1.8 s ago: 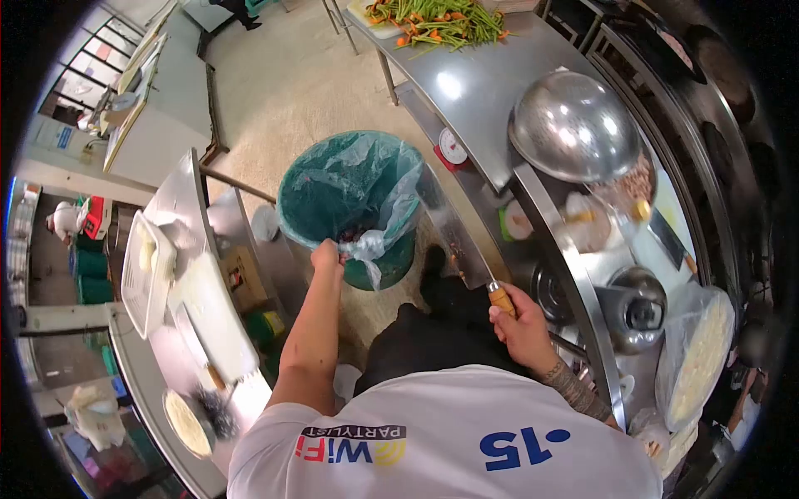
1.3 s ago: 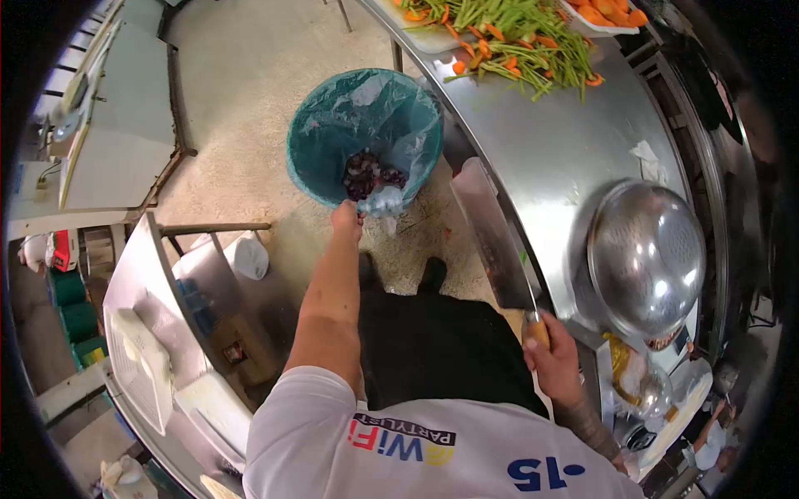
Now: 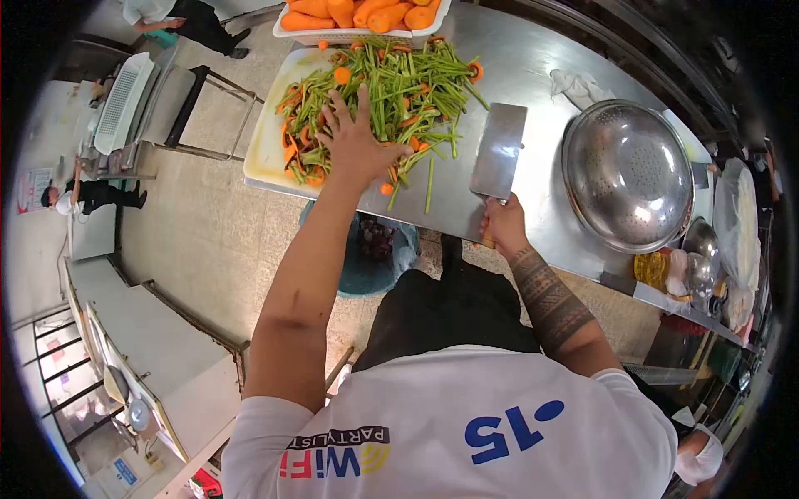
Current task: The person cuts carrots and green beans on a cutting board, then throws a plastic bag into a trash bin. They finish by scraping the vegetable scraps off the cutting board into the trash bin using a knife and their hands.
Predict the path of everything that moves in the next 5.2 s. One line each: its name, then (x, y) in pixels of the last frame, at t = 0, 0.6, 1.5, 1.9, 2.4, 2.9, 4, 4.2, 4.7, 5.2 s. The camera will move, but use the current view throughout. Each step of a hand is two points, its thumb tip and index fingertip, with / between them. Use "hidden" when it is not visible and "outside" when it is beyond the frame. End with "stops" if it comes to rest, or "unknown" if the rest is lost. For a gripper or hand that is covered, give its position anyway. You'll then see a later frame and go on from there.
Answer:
cleaver with wooden handle: (498, 156) (440, 158) (492, 168) (421, 238) (360, 240) (451, 176) (491, 108) (513, 102) (456, 133) (487, 135)
pile of green stem and carrot scraps: (378, 110) (371, 107) (446, 97) (371, 159) (363, 117) (363, 117) (397, 100) (406, 101) (419, 99) (450, 93)
left hand: (409, 152)/(365, 86) (418, 141)/(393, 82) (452, 150)/(415, 79) (355, 251)/(282, 210) (348, 290)/(320, 267) (294, 225)/(273, 215) (402, 129)/(354, 86) (420, 110)/(370, 62) (439, 122)/(415, 67) (465, 129)/(448, 70)
right hand: (488, 200)/(490, 198) (442, 178)/(443, 171) (498, 204)/(494, 191) (436, 276)/(426, 255) (402, 265)/(402, 258) (474, 244)/(482, 237) (514, 157)/(517, 153) (521, 145)/(521, 144) (462, 147)/(461, 143) (495, 165)/(490, 155)

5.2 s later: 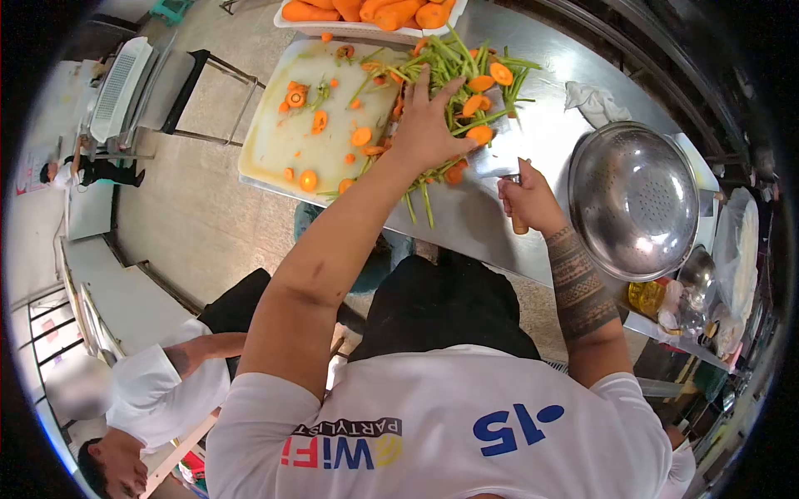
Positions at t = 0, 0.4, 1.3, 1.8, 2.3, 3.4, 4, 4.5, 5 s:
cleaver with wooden handle: (496, 152) (485, 175) (491, 170) (562, 185) (479, 174) (361, 244) (450, 156) (551, 97) (503, 99)
pile of green stem and carrot scraps: (459, 97) (440, 108) (424, 121) (424, 121) (448, 112) (331, 239) (409, 108) (420, 86) (429, 97)
left hand: (473, 145)/(461, 80) (458, 199)/(428, 122) (304, 212)/(267, 199) (388, 216)/(360, 156) (471, 178)/(446, 114) (369, 269)/(314, 252) (280, 182)/(267, 174) (378, 83)/(368, 69) (298, 46)/(291, 51)
right hand: (501, 185)/(496, 173) (501, 237)/(495, 216) (500, 236)/(500, 225) (553, 227)/(553, 225) (474, 196)/(476, 192) (396, 273)/(401, 264) (479, 221)/(485, 202) (561, 148)/(566, 139) (535, 140)/(532, 124)

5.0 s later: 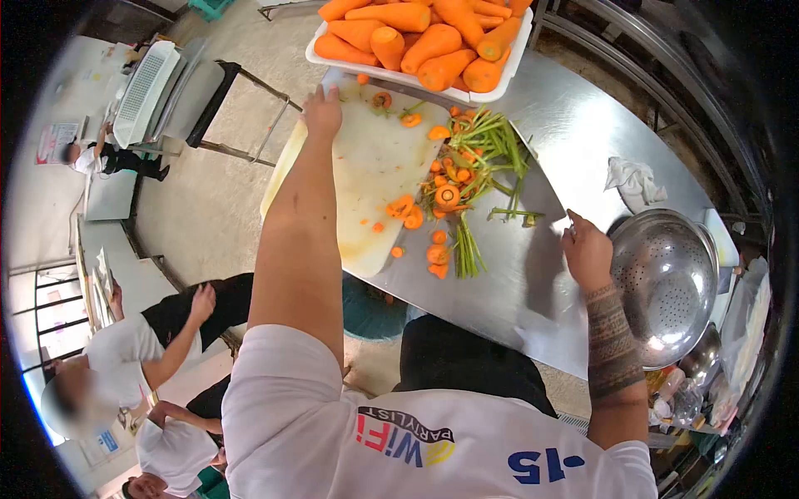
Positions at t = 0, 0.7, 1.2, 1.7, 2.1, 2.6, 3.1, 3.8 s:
cleaver with wooden handle: (546, 181) (572, 182) (585, 196) (587, 244) (514, 249) (529, 281) (359, 312) (569, 182)
pile of green stem and carrot scraps: (468, 172) (497, 202) (505, 208) (506, 228) (509, 212) (529, 234) (340, 330) (448, 227)
left hand: (331, 86)/(323, 88) (475, 143)/(470, 135) (520, 168)/(511, 144) (518, 252)/(517, 181) (537, 245)/(536, 181) (537, 265)/(522, 206) (354, 330)/(322, 307) (428, 217)/(397, 185)
right hand: (571, 233)/(570, 213) (584, 239)/(588, 225) (588, 248)/(594, 235) (573, 291)/(573, 285) (508, 267)/(511, 263) (516, 308)/(521, 298) (405, 354)/(409, 344) (581, 231)/(589, 227)

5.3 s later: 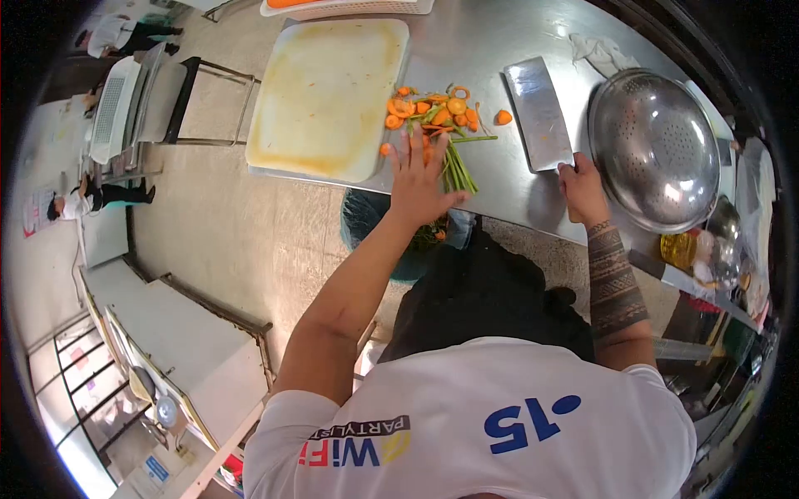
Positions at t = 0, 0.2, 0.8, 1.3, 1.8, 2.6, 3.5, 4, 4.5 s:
cleaver with wooden handle: (539, 117) (533, 121) (466, 156) (425, 236) (467, 110) (426, 200) (407, 249) (450, 295) (449, 203)
pile of green stem and carrot scraps: (437, 127) (444, 128) (430, 138) (405, 214) (418, 228) stops
left hand: (467, 195)/(441, 133) (466, 158)/(422, 104) (461, 175)/(419, 125) (382, 253)/(364, 227) (371, 204)/(354, 186) (373, 229)/(371, 215) (459, 345)/(461, 287) (399, 251)/(389, 225) (367, 262)/(342, 231)
right hand: (558, 166)/(559, 167) (548, 167)/(549, 170) (495, 182)/(493, 178) (472, 270)/(478, 262) (498, 143)/(503, 144) (478, 233)/(482, 225) (456, 292)/(453, 284) (487, 338)/(490, 335) (484, 259)/(491, 255)

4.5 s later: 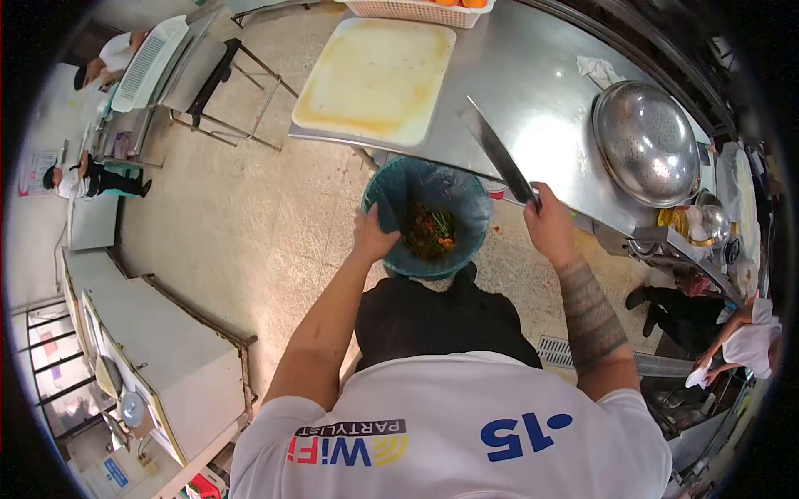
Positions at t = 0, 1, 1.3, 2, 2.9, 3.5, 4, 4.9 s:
cleaver with wooden handle: (499, 152) (345, 113) (415, 196) (441, 284) (354, 107) (338, 62) (395, 49) (410, 39)
left hand: (397, 235)/(373, 204) (277, 198)/(274, 188) (282, 184)/(281, 174) (295, 148)/(299, 137) (281, 77)/(287, 70) (303, 31)/(311, 23) (331, 18)/(341, 15) (332, 28)/(343, 29)
right hand: (530, 201)/(535, 200) (391, 105)/(393, 103) (454, 227)/(458, 225) (418, 310)/(418, 315) (330, 137)/(344, 141) (308, 94)/(318, 101) (366, 62)/(371, 74) (379, 52)/(384, 58)

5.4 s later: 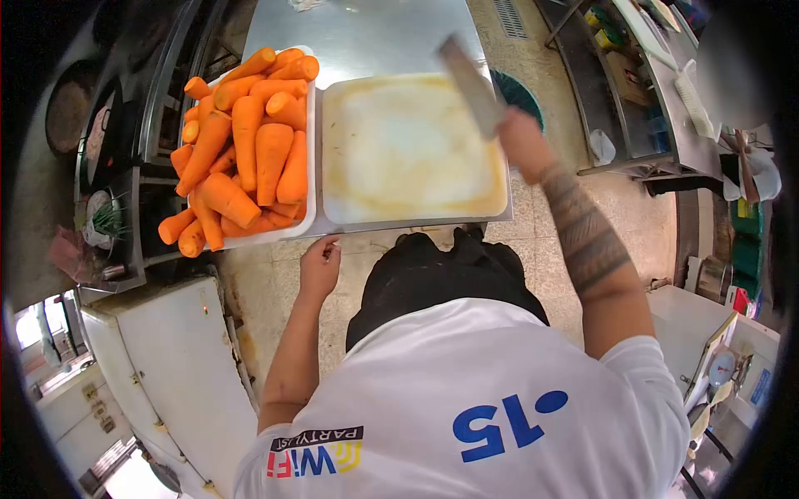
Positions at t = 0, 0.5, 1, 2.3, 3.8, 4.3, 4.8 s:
cleaver with wooden handle: (472, 87) (487, 85) (413, 147) (424, 120) (407, 98) (407, 98) hidden
left hand: (338, 248)/(335, 238) (331, 245)/(329, 236) (332, 257)/(329, 248) (395, 223)/(392, 213) outside outside outside
right hand: (499, 132)/(501, 129) (515, 113)/(518, 110) (456, 179)/(460, 173) (469, 188)/(464, 159) (607, 7)/outside outside outside

